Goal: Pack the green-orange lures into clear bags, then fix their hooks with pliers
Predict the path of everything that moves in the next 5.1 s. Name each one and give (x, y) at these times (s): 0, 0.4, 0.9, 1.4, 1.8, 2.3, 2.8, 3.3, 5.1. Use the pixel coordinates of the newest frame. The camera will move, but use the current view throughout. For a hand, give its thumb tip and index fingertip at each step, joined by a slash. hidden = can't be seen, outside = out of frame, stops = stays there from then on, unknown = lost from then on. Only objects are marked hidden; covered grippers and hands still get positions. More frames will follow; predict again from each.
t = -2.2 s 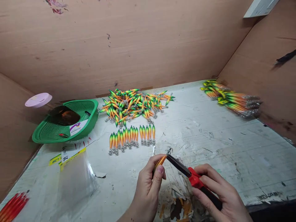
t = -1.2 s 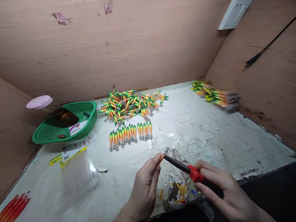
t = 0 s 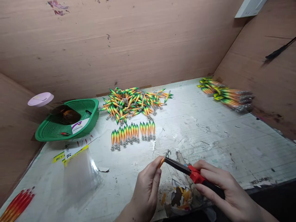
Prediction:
red and black pliers: (195, 175) (197, 181) (194, 181) (192, 175) (191, 175) (189, 170) (188, 168) (189, 169) (195, 157)
green-orange lure: (161, 162) (160, 169) (157, 169) (158, 163) (158, 162) (155, 159) (156, 156) (156, 157) hidden
left hand: (160, 169)/(166, 157) (158, 172)/(166, 161) (155, 176)/(160, 160) (155, 174)/(161, 157) (155, 170)/(162, 156) (153, 165)/(158, 155) (153, 167)/(160, 152) (155, 159)/(162, 159) (175, 111)/(176, 115)
right hand: (197, 184)/(192, 186) (198, 190)/(196, 196) (195, 192)/(190, 197) (192, 184)/(189, 192) (193, 182)/(191, 190) (189, 178)/(187, 186) (189, 176)/(186, 182) (189, 174)/(190, 183) (194, 162)/(191, 160)

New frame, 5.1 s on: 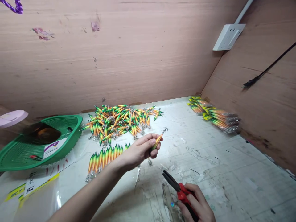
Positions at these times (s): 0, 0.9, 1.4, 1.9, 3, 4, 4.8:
red and black pliers: (182, 194) (197, 198) (196, 199) (193, 184) (192, 183) (202, 205) (191, 204)
green-orange lure: (157, 142) (163, 169) (164, 168) (150, 147) (144, 151) stops
green-orange lure: hidden hidden hidden hidden (158, 110) (163, 178) (156, 175)
left hand: (158, 139)/(160, 143) (163, 173)/(171, 165) (159, 174)/(170, 168) (155, 149)/(159, 150) (163, 114)/(160, 112) (163, 179)/(171, 169) (159, 179)/(166, 169)
right hand: (181, 202)/(179, 197) (196, 208)/(191, 207) (196, 209)/(194, 213) (192, 192)/(190, 190) (189, 191)/(190, 185) (201, 217)/(200, 216) (191, 216)/(189, 218)

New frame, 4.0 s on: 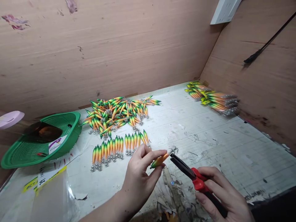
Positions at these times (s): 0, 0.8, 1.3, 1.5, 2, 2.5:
red and black pliers: (197, 180) (187, 180) stops
green-orange lure: (160, 160) (154, 159) (156, 158) (157, 159) stops
left hand: (160, 161)/(167, 152) (157, 162)/(163, 152) (154, 164)/(162, 154) (154, 165)/(162, 155) (154, 166)/(163, 159) (154, 166)/(162, 159)
right hand: (196, 190)/(195, 189) (187, 190)/(185, 192) (187, 190)/(187, 191) (190, 191)/(188, 191) (190, 188)/(187, 192) (188, 192)/(186, 199)

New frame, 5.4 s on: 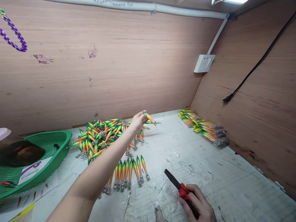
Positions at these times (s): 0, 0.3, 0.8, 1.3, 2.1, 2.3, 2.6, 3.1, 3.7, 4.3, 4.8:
red and black pliers: hidden (188, 189) (173, 186) (173, 184) (148, 219) (143, 218) (149, 216) (150, 213) (148, 213) (208, 206) outside
green-orange lure: (149, 118) (139, 175) (128, 220) outside outside outside outside outside outside (151, 160) (146, 163)
green-orange lure: (148, 122) (140, 184) outside outside outside outside outside outside outside (147, 156) (145, 150)
green-orange lure: (144, 126) (136, 186) outside outside outside outside outside outside outside hidden hidden
left hand: (149, 112)/(149, 111) (132, 169)/(136, 162) outside/(126, 214) outside outside outside outside outside outside (152, 159)/(151, 157) (145, 160)/(144, 164)

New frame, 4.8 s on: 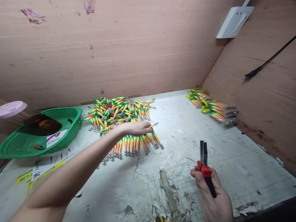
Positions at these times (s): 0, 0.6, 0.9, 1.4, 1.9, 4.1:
red and black pliers: (193, 181) (172, 195) (169, 201) (169, 201) (168, 202) (197, 159)
green-orange lure: (152, 126) (158, 135) stops
green-orange lure: hidden (140, 178) (138, 181) (132, 186) (135, 183) (157, 135)
left hand: (152, 134)/(151, 137) (143, 178)/(150, 176) (139, 183)/(146, 175) (135, 186)/(142, 172) (132, 191)/(139, 175) (136, 120)/(132, 118)

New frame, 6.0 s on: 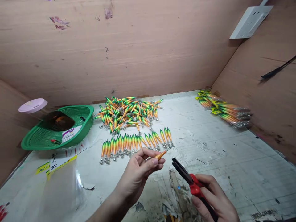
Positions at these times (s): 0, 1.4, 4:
red and black pliers: (195, 186) (161, 194) hidden
green-orange lure: (158, 157) (120, 184) hidden
left hand: (161, 158)/(155, 156) (126, 182)/(129, 175) (121, 101)/(120, 97)
right hand: (194, 197)/(190, 194) (158, 206)/(159, 206) unknown

